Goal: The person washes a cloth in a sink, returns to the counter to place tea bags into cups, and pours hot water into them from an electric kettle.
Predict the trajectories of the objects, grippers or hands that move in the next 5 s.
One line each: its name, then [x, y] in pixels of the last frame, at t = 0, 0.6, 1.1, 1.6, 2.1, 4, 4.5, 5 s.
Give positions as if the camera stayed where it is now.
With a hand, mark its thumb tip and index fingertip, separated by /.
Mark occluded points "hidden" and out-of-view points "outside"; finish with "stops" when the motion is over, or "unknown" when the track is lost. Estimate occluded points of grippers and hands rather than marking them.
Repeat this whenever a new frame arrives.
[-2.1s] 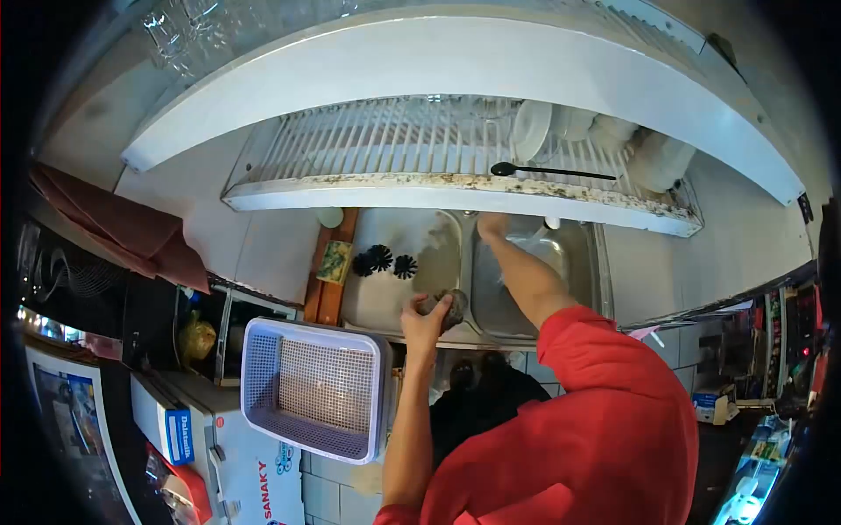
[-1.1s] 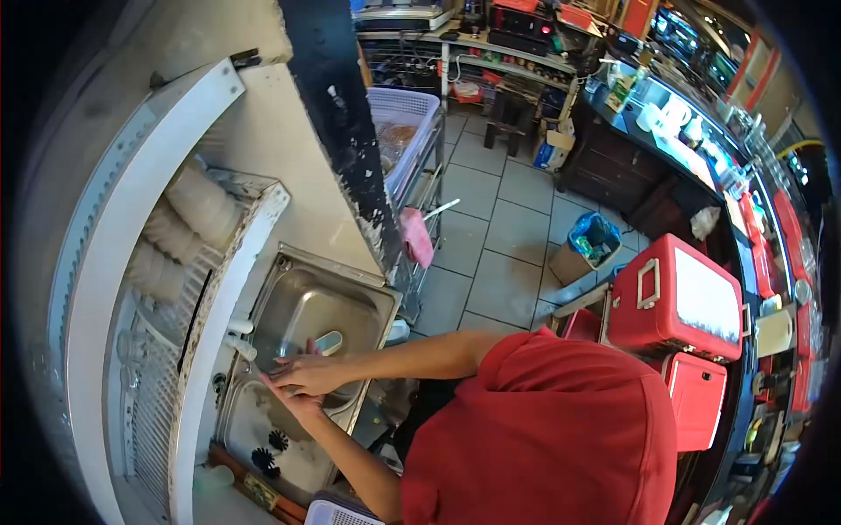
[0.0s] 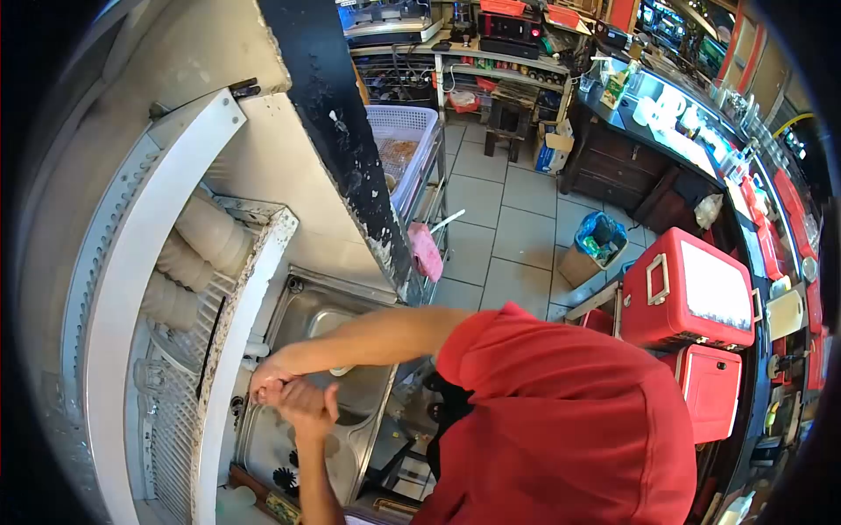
dark grey cloth: hidden hidden [315, 372] [427, 295] [527, 180] hidden hidden hidden
left hand: [327, 385]/[320, 399] [346, 372]/[342, 375] [333, 395]/[322, 380] [428, 304]/[405, 296] [519, 175]/[516, 177] outside [551, 54]/[547, 47] [599, 115]/[600, 116]
right hand: [265, 350]/[262, 358] [288, 401]/[288, 403] [335, 378]/[329, 365] [442, 298]/[439, 297] [541, 170]/[528, 166] [679, 138]/[678, 139] [661, 109]/[660, 109] [671, 109]/[675, 110]

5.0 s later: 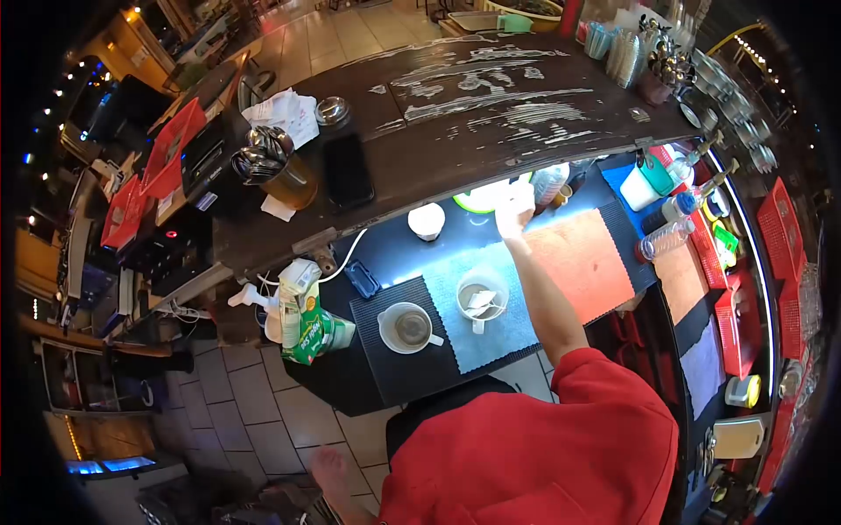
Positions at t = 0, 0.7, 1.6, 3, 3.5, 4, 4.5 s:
white and green electric kettle: [485, 196] [487, 197] [560, 267] [570, 335] stops
clear plastic measuring cup: [481, 297] [481, 297] [490, 279] [500, 291] stops
left hand: [321, 454]/[325, 450] [383, 426]/[389, 424] [511, 305]/[464, 262] [505, 316]/[476, 286] [491, 312]/[474, 284] [489, 309]/[476, 290] [496, 318]/[487, 314]
right hand: [492, 196]/[505, 183] [495, 179]/[500, 182] [588, 279]/[591, 277] [583, 324]/[593, 319] [580, 320]/[594, 312] stops

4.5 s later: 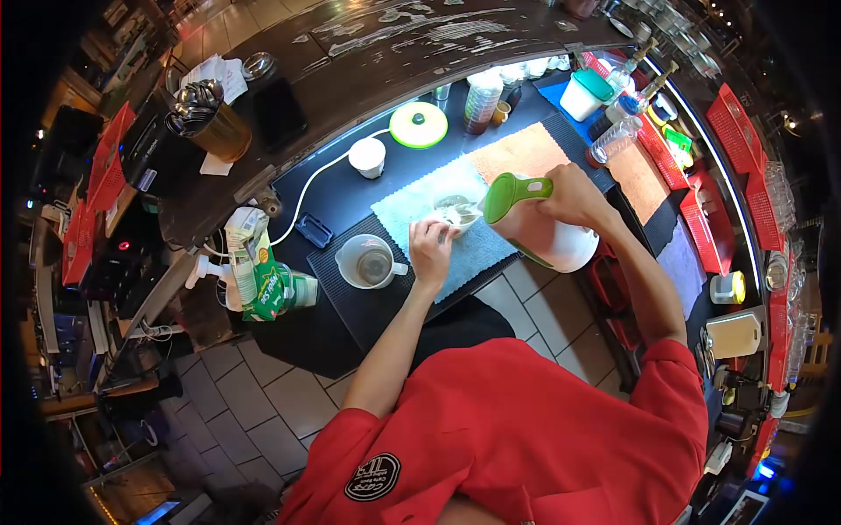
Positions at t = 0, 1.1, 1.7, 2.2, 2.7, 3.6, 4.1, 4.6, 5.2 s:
white and green electric kettle: [536, 223] [527, 195] stops
clear plastic measuring cup: [456, 203] [456, 203] [456, 203] [456, 203] [456, 203] [461, 211] [468, 219] [474, 225] [480, 179]
tea bags with orange tags: [455, 214] [453, 214] [455, 213] [454, 216] [455, 217] [455, 221] [462, 226] [465, 240] [466, 210]
left hand: [456, 231]/[446, 228] [453, 237]/[455, 230] [460, 244]/[451, 231] [451, 247]/[446, 234] [456, 249]/[453, 242] [462, 245]/[459, 247] [496, 279]/[487, 247] [475, 323]/[466, 305] [463, 335]/[455, 318]
right hand: [544, 203]/[555, 197] [559, 200]/[561, 201] [513, 247]/[517, 245] [462, 243]/[461, 235] [461, 249]/[457, 247] [538, 226]/[548, 227] [478, 241]/[480, 258] [509, 220]/[501, 223] [533, 180]/[522, 189]

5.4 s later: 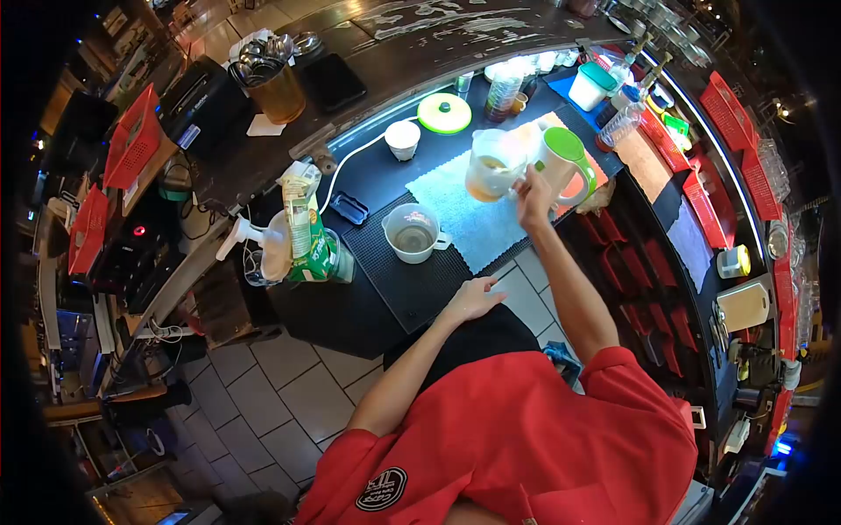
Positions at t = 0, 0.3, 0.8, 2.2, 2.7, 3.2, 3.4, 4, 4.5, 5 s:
white and green electric kettle: [560, 161] [560, 161] [560, 161] [560, 161] [560, 161] [549, 147] [526, 124] [466, 99] [456, 102] [471, 96]
clear plastic measuring cup: [495, 165] [482, 195] stops
clear plastic measuring cup: [413, 234] [413, 234] [413, 234] [413, 234] [413, 234] [413, 234] [413, 234] [409, 232] [405, 240] [552, 226]
tea bags with orange tags: [491, 173] [484, 196] stops
left hand: [503, 294]/[492, 283] [495, 285]/[484, 274] [499, 271]/[490, 261] [492, 239]/[480, 232] [489, 241]/[479, 231] [506, 180]/[480, 166] [516, 176]/[482, 163] [447, 218]/[394, 235] [444, 224]/[386, 235] [600, 222]/[546, 180]
right hand: [533, 165]/[528, 172] [515, 190]/[506, 200] [502, 164]/[512, 175] [506, 172]/[518, 180] [572, 196]/[587, 194] [570, 171]/[568, 166] [547, 144]/[546, 141] [468, 92]/[468, 87] [469, 85]/[466, 83] [533, 95]/[533, 99]

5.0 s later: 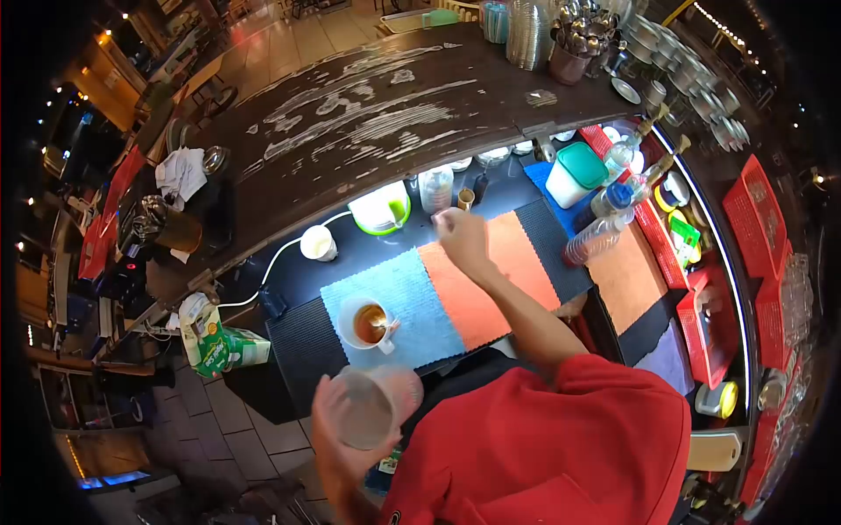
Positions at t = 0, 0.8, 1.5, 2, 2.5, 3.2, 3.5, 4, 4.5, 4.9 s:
clear plastic measuring cup: [368, 407] [433, 294] stops
glass jar of tea bags: hidden hidden [515, 266] [510, 278] [502, 278] stops
glass jar lid: hidden hidden [508, 262] [503, 244] [396, 132] [382, 126] stops
tea bag with yellow tag: hidden hidden hidden hidden hidden [521, 254] [523, 261] [515, 284] [509, 295] [506, 297]
left hand: [394, 434]/[336, 382] [455, 305]/[408, 286] [526, 274]/[507, 241] [506, 231]/[496, 233] [416, 116]/[387, 113] [509, 266]/[497, 241] [515, 282]/[505, 253] [502, 296]/[500, 278] [489, 292]/[489, 282] [487, 298]/[488, 288]
right hand: [441, 218]/[445, 220] [491, 157]/[497, 141] [495, 292]/[521, 243] [497, 298]/[513, 256] [495, 269]/[495, 256] [529, 260]/[529, 257] [532, 268]/[533, 255] [514, 292]/[516, 270] [517, 296]/[512, 278] [515, 293]/[505, 278]

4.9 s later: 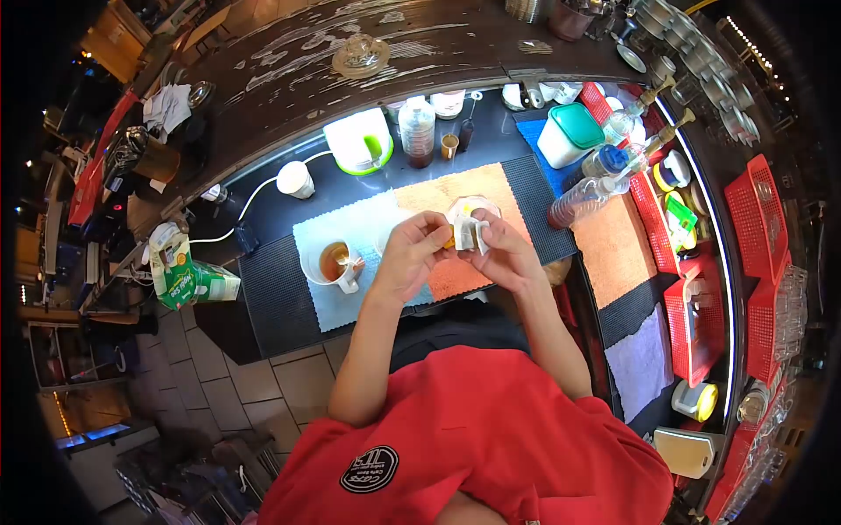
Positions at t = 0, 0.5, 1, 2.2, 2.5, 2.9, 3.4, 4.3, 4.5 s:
tea bag with yellow tag: [469, 234] [429, 234] [436, 232] [412, 252] [413, 258] [413, 250] [396, 249] stops
left hand: [447, 232]/[449, 222] [390, 224]/[393, 217] [375, 240]/[374, 237] [404, 251]/[402, 236] [403, 251]/[403, 242] [400, 248]/[400, 243] [382, 253]/[383, 254] [394, 281]/[382, 278] [416, 280]/[407, 276]
right hand: [479, 231]/[470, 214] [429, 234]/[426, 221] [437, 234]/[430, 221] [418, 247]/[417, 237] [418, 249]/[416, 239] [429, 231]/[432, 227] [417, 249]/[417, 244] [466, 230]/[465, 221] [475, 220]/[478, 214]

